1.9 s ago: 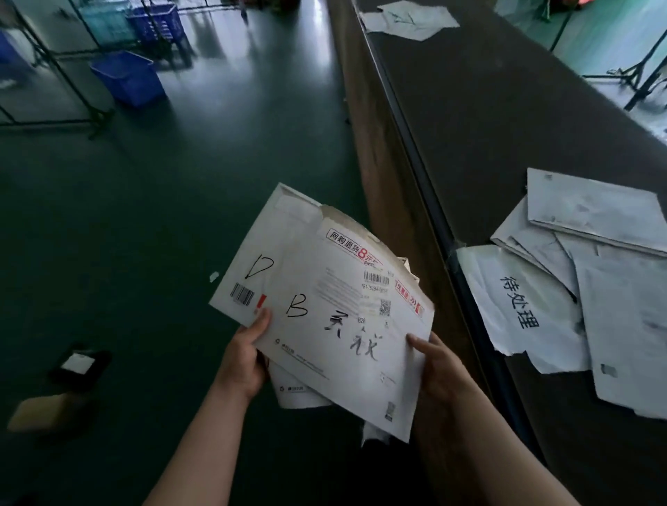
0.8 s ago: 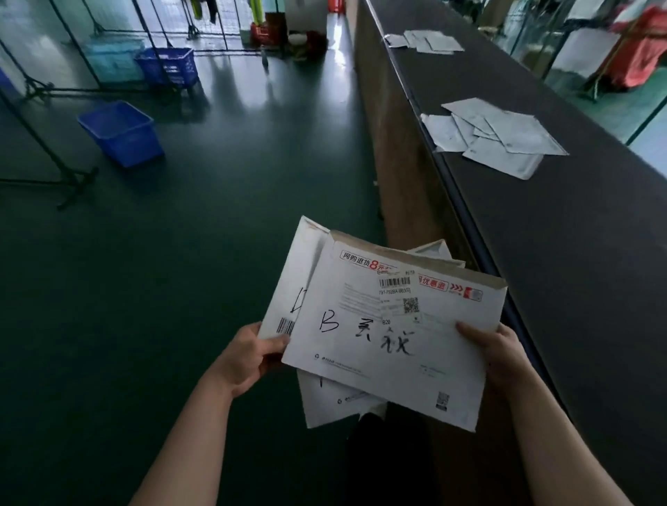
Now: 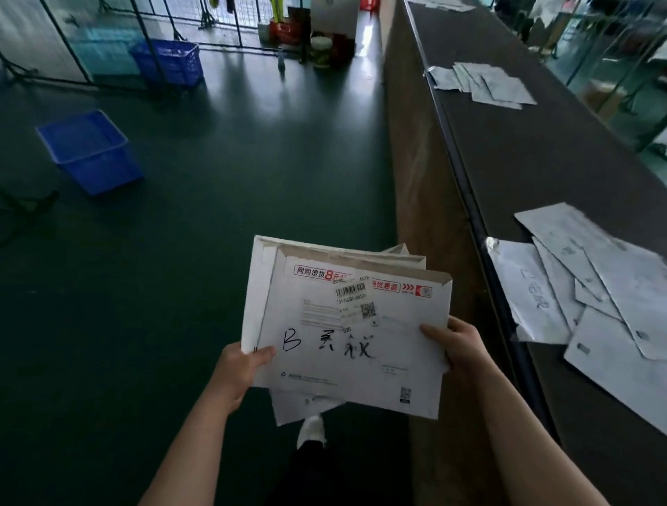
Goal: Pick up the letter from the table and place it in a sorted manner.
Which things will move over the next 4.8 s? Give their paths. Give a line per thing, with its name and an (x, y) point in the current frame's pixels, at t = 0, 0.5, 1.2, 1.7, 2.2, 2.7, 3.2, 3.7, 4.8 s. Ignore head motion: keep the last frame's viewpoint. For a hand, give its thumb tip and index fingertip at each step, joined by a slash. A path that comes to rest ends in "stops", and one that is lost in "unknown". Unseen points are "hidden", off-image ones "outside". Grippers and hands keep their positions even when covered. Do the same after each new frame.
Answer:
white envelope marked B with handwritten name: (354, 332) (390, 204) (396, 105) (410, 82) (452, 66) (501, 56) (489, 66) (489, 66) hidden
white JDL envelope marked D with red stripe: (261, 292) (361, 116) (362, 48) (379, 24) (427, 12) (451, 16) (452, 30) (447, 11) (396, 85)
white envelope marked A: (300, 405) (355, 212) (370, 107) (382, 74) (416, 57) (428, 53) (426, 51) (426, 30) (384, 127)
left hand: (275, 352)/(277, 345) (346, 172)/(349, 180) (353, 90)/(355, 93) (376, 57)/(377, 65) (411, 43)/(415, 44) (429, 40)/(432, 44) (435, 43)/(437, 50) (443, 12)/(450, 32) (427, 135)/(422, 145)
right hand: (420, 328)/(423, 319) (433, 196)/(438, 183) (418, 85)/(420, 79) (430, 64)/(433, 63) (464, 57)/(469, 55) (505, 49)/(511, 52) (462, 70)/(459, 72) (441, 53)/(445, 55) (346, 134)/(348, 135)

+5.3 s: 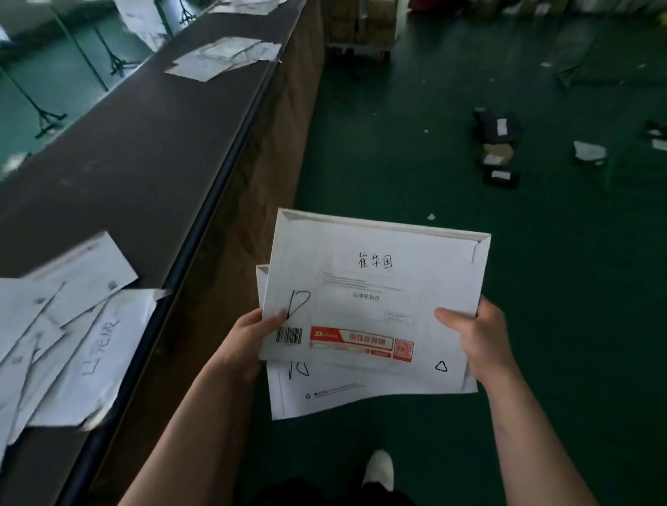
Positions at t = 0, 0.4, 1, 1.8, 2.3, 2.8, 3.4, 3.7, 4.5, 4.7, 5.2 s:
white JDL envelope marked D with red stripe: (375, 299) (309, 142) (323, 43) (270, 9) outside (223, 17) (227, 13) hidden hidden hidden hidden
white envelope marked A: (344, 386) (312, 225) (323, 111) (284, 54) (260, 36) (259, 42) (274, 58) (310, 84) (275, 148) (273, 169) (271, 345)
left hand: (285, 316)/(292, 314) (255, 185)/(261, 192) (288, 92)/(290, 93) (252, 41)/(255, 49) (246, 40)/(240, 37) (255, 42)/(246, 41) (279, 42)/(269, 41) (328, 75)/(321, 73) (316, 148)/(311, 152) (322, 162)/(312, 159) (355, 319)/(348, 321)
right hand: (435, 313)/(437, 295) (359, 175)/(356, 171) (360, 76)/(359, 80) (298, 32)/(296, 32) (272, 14)/(271, 14) (237, 26)/(238, 37) (251, 58)/(250, 68) (276, 82)/(270, 91) (232, 150)/(234, 152) (226, 177)/(232, 181) (196, 333)/(203, 332)

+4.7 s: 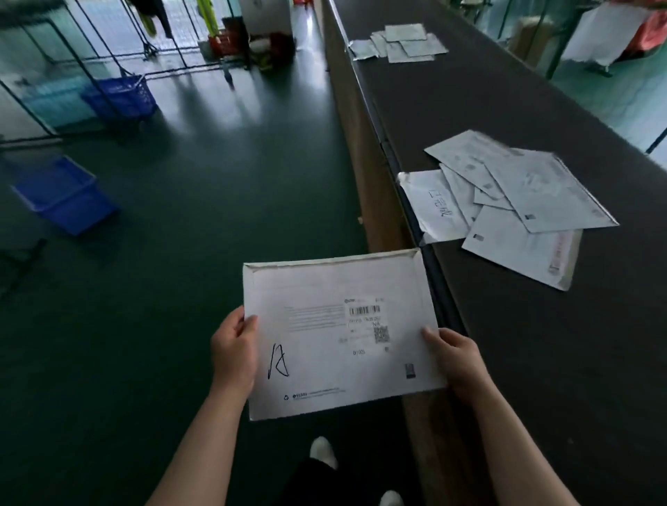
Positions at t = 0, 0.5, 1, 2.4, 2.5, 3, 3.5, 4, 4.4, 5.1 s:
white envelope marked A: (342, 334) (282, 160) (305, 97) outside outside outside outside outside outside outside
left hand: (255, 319)/(269, 314) (242, 207)/(250, 211) (268, 123)/(274, 125) (266, 15)/(270, 15) (261, 3)/(264, 3) (259, 7)/(262, 5) outside outside outside outside
right hand: (420, 328)/(416, 339) (340, 169)/(339, 175) (344, 122)/(344, 127) (313, 18)/(316, 22) (308, 8)/(310, 12) outside outside outside outside outside

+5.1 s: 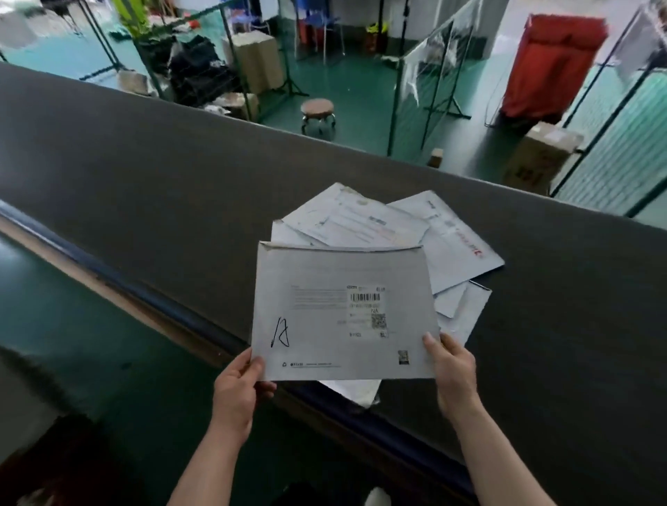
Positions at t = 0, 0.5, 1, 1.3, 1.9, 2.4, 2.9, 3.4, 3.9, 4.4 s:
white envelope marked A: (344, 312) (421, 252) (457, 274) hidden hidden hidden hidden hidden hidden hidden
left hand: (260, 360)/(268, 350) (355, 271)/(350, 249) (551, 499)/(566, 459) outside unknown
right hand: (426, 337)/(419, 336) (496, 314)/(512, 315) outside outside unknown

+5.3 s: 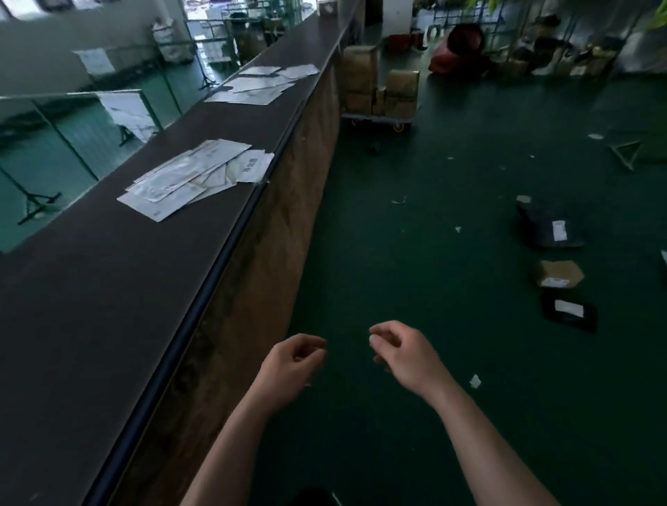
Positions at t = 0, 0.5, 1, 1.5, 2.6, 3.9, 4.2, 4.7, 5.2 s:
left hand: (323, 352)/(328, 346) (298, 179)/(301, 179) (338, 121)/(340, 120) (327, 91)/(329, 90) (326, 57)/(327, 56) (314, 68)/(304, 73) (311, 68)/(306, 74) (307, 69)/(304, 71) (301, 76)/(299, 77)
right hand: (371, 336)/(368, 333) (325, 182)/(324, 181) (354, 130)/(354, 132) (339, 91)/(339, 93) (336, 56)/(336, 56) (313, 64)/(314, 65) (310, 62)/(311, 63) (308, 63)/(309, 67) (323, 70)/(320, 68)

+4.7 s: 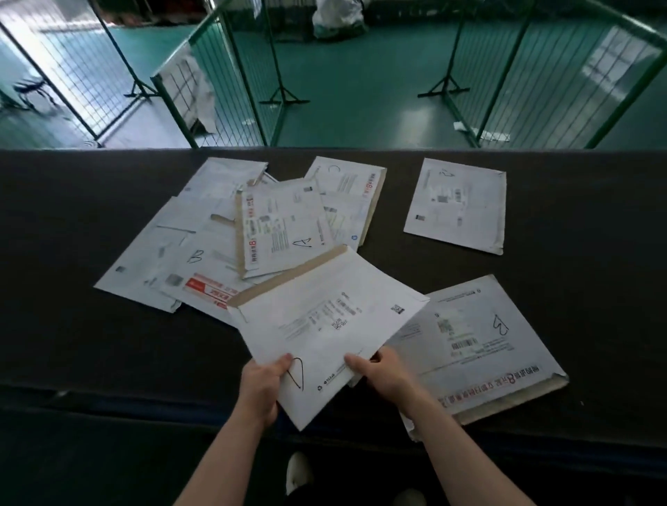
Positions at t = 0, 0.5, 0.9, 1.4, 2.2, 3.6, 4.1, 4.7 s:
white envelope marked D with brown flap: (323, 326) (330, 311) (339, 368) (264, 418) outside outside outside outside
white envelope marked B with red print and brown flap: (479, 353) (474, 378) (486, 382) (433, 357) outside outside outside outside
left hand: (292, 359)/(289, 347) (305, 337)/(300, 328) (304, 399)/(303, 389) (229, 495)/(226, 478) outside outside outside outside
right hand: (346, 356)/(349, 361) (423, 428)/(445, 409) (483, 453)/(490, 456) (429, 476)/(454, 428) outside outside outside outside

